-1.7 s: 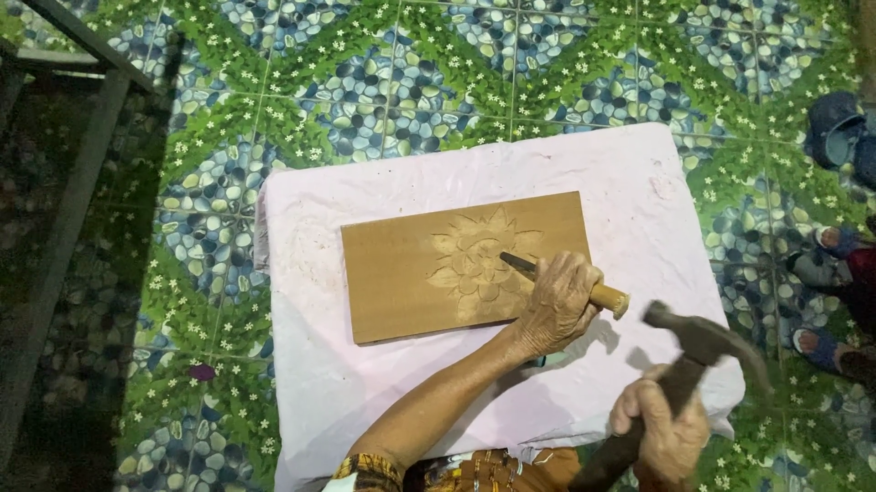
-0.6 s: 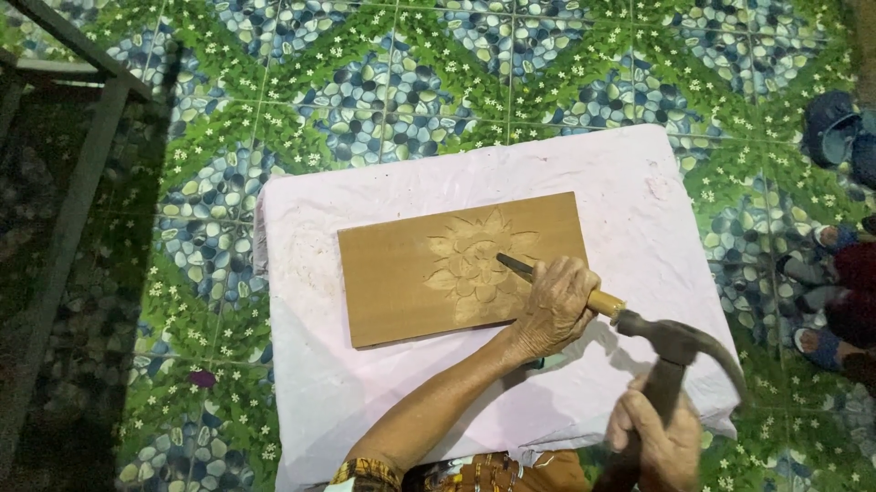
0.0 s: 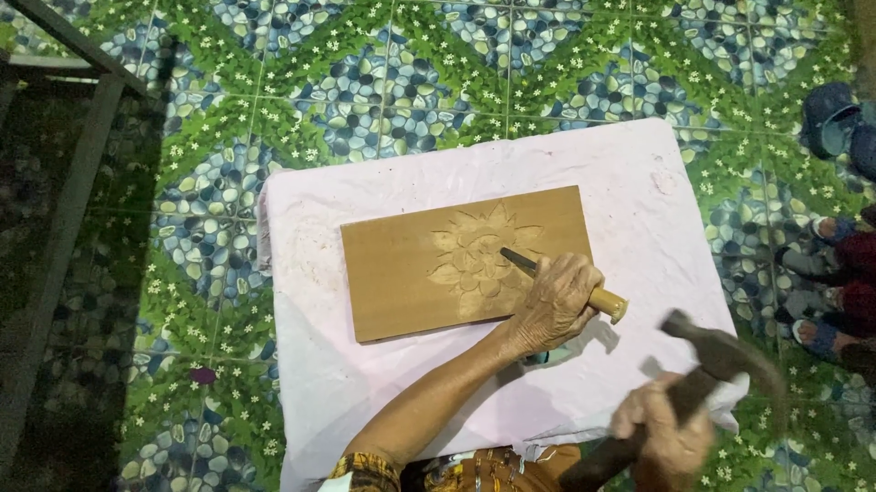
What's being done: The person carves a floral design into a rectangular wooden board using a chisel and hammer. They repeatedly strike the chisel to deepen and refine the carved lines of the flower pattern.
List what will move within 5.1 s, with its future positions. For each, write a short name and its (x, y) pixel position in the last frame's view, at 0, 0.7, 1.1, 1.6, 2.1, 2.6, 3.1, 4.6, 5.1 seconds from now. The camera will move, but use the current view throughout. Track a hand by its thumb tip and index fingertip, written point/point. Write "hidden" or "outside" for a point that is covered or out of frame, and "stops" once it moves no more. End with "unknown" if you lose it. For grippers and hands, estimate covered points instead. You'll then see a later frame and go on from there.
wooden-handled chisel: (564, 279) (558, 280) (552, 278) (545, 282) (540, 283) (536, 280) (536, 282) (536, 278) (535, 274)
claw hammer: (684, 399) (705, 408) (674, 383) (666, 390) (672, 408) (628, 392) (632, 394) (626, 389) (622, 388)
left hand: (594, 301)/(592, 289) (588, 300)/(585, 292) (584, 296)/(582, 291) (567, 300)/(577, 295) (565, 299)/(569, 296) (560, 297)/(568, 294) (558, 298)/(563, 297) (562, 295)/(566, 293) (555, 291)/(563, 291)
right hand: (648, 393)/(655, 388) (711, 424)/(677, 395) (643, 381)/(642, 376) (632, 390)/(632, 384) (632, 403)/(635, 395) (600, 393)/(601, 386) (602, 395)/(601, 400) (599, 387)/(597, 395) (594, 391)/(591, 395)

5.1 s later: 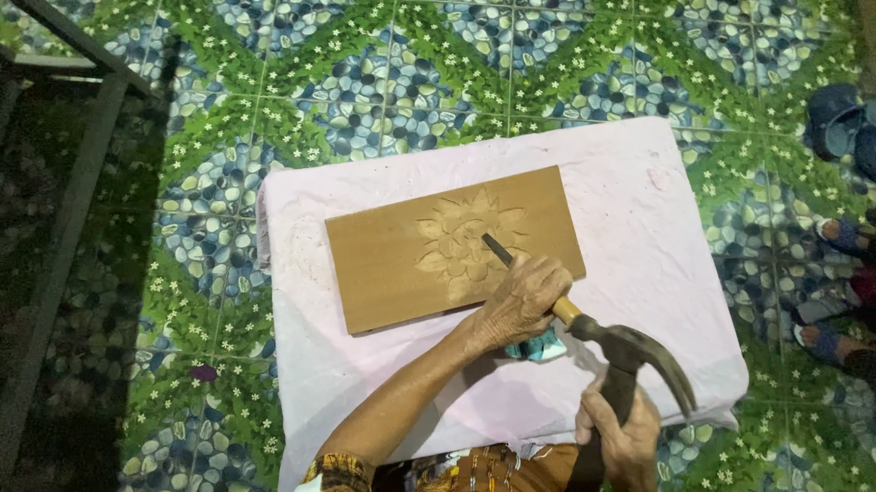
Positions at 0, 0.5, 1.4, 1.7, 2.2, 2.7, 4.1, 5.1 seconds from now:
wooden-handled chisel: (531, 276) (539, 274) (479, 291) (334, 323) (318, 335) (319, 341) (313, 347) (310, 345)
claw hammer: (617, 391) (641, 397) (655, 372) (630, 330) (603, 319) (609, 342) (565, 407) (557, 419)
wooden board with carved flower: (454, 249) (454, 249) (454, 249) (454, 249) (449, 263) (454, 273) (441, 269) (441, 269)
left hand: (550, 293)/(559, 293) (577, 295)/(570, 287) (533, 298)/(513, 302) (372, 325)/(363, 286) (383, 344)/(340, 303) (379, 350)/(337, 299) (386, 341)/(333, 306) (367, 335)/(327, 306)
right hand: (589, 394)/(587, 398) (611, 396)/(613, 398) (637, 347)/(638, 354) (610, 296)/(613, 276) (585, 284)/(586, 268) (591, 307)/(591, 301) (553, 423)/(539, 403) (539, 411)/(527, 397)

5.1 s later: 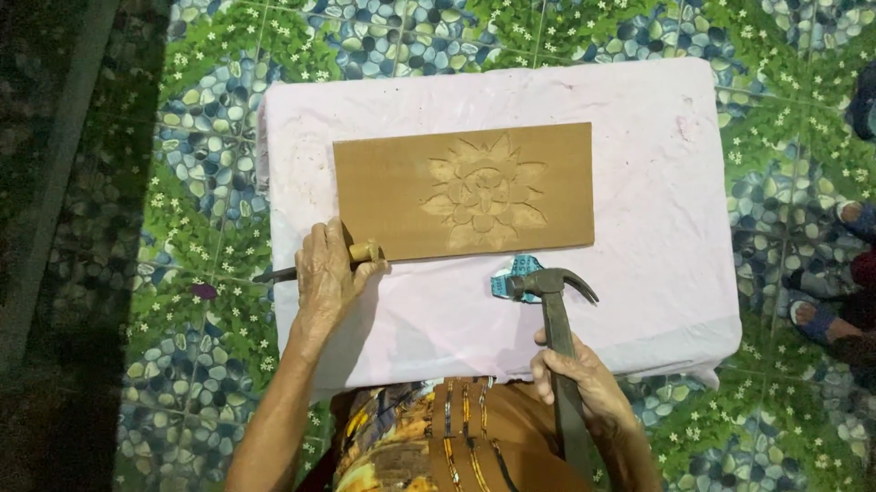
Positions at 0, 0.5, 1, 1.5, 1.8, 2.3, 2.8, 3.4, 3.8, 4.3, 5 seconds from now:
wooden-handled chisel: (320, 265) (335, 257) (579, 225) (596, 212) (590, 212) (587, 214) (589, 213) stops
claw hammer: (563, 362) (582, 348) (637, 344) (663, 350) (681, 348) (683, 340) (677, 325) (706, 329) (683, 330) (718, 334) (706, 330)
left hand: (379, 262)/(340, 228) (392, 250)/(379, 228) (632, 281)/(620, 240) (649, 254)/(632, 230) (642, 251)/(626, 223) (630, 243)/(627, 222) (638, 234)/(630, 225) (636, 231)/(636, 211) stops
right hand: (545, 353)/(535, 339) (564, 349)/(559, 330) (617, 331)/(622, 315) (642, 350)/(642, 330) (662, 345)/(666, 328) (683, 336)/(674, 309) (672, 318)/(659, 298) (683, 317)/(693, 297) (664, 317)/(670, 300) (696, 320)/(704, 307) (683, 321)/(684, 306)

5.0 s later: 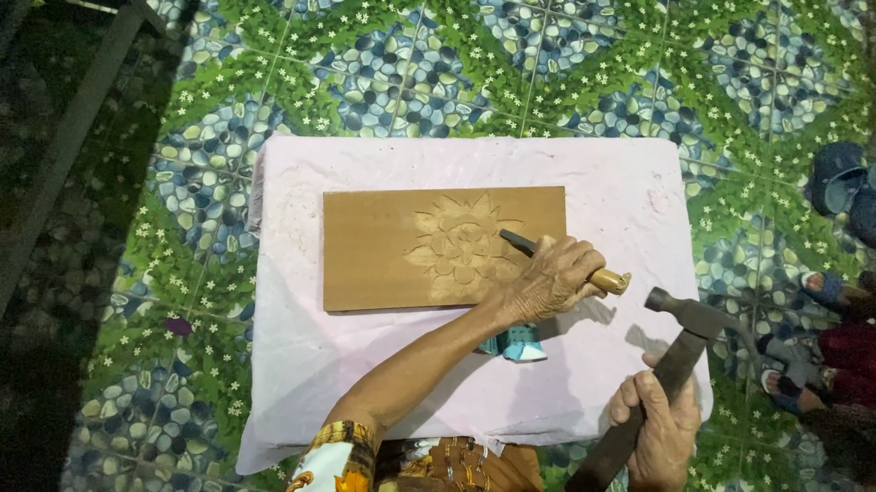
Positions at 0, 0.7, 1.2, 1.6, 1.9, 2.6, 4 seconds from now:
wooden-handled chisel: (564, 260) (558, 259) (552, 261) (552, 259) (562, 242) (558, 236) (520, 248)
claw hammer: (665, 383) (661, 381) (631, 385) (628, 384) (641, 370) (646, 355) (646, 340)
left hand: (599, 288)/(597, 268) (594, 295)/(590, 272) (587, 298)/(583, 274) (591, 296)/(581, 274) (604, 273)/(598, 253) (592, 256)/(592, 241) (575, 267)/(552, 260)
right hand: (644, 373)/(645, 358) (642, 371)/(644, 356) (612, 377)/(612, 364) (607, 380)/(610, 367) (624, 359)/(627, 348) (633, 337)/(630, 324) (623, 325)/(630, 317)

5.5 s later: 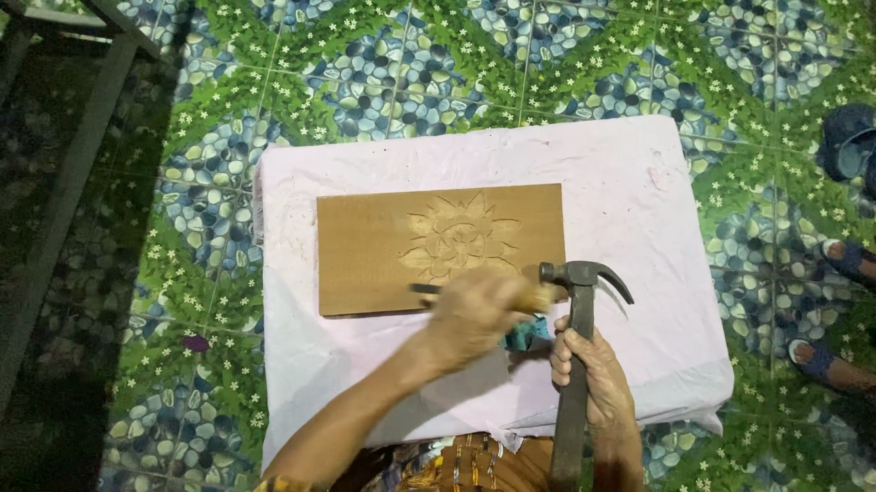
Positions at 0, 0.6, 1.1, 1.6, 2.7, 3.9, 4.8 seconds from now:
wooden-handled chisel: (482, 294) (564, 290) (561, 264) (558, 260) (542, 256) (539, 268) (540, 277)
claw hammer: (576, 358) (578, 366) (638, 349) (671, 359) (650, 339) (685, 372) (622, 363)
left hand: (539, 312)/(529, 296) (627, 326)/(593, 293) (615, 283)/(595, 263) (607, 281)/(591, 249) (563, 262)/(565, 250) (568, 273)/(558, 276) (577, 283)/(560, 288)
right hand: (565, 332)/(557, 326) (569, 344)/(576, 336) (623, 335)/(620, 326) (645, 356)/(647, 343) (619, 343)/(615, 332) (650, 379)/(645, 366) (593, 365)/(596, 354)

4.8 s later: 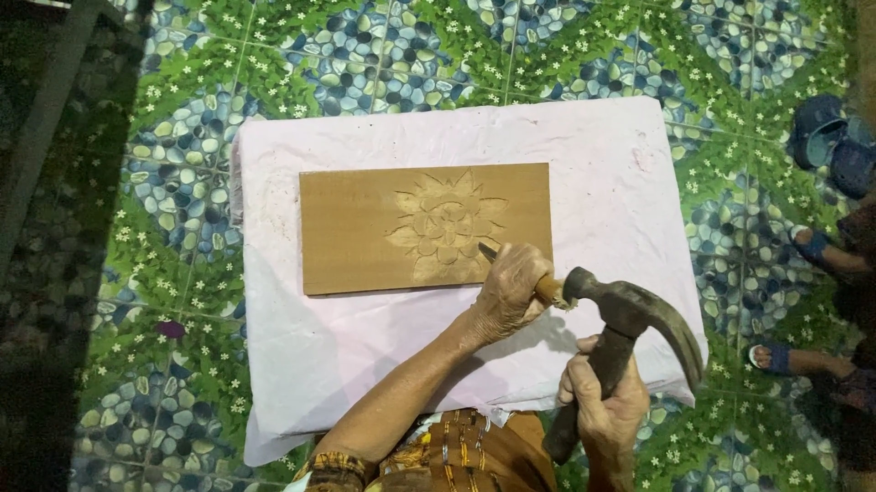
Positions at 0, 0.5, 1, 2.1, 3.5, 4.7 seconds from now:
wooden-handled chisel: (526, 272) (524, 272) (525, 274) (531, 289) (538, 287) (526, 282)
claw hammer: (606, 358) (592, 370) (604, 380) (643, 397) (648, 392) (601, 383)
left hand: (563, 279)/(545, 283) (568, 281)/(546, 282) (563, 279)/(546, 281) (573, 291)/(546, 299) (578, 295)/(555, 301) (575, 276)/(550, 291)
right hand: (577, 360)/(580, 349) (563, 373)/(574, 364) (576, 383)/(582, 375) (594, 386)/(596, 393) (627, 405)/(615, 379) (584, 384)/(578, 376)

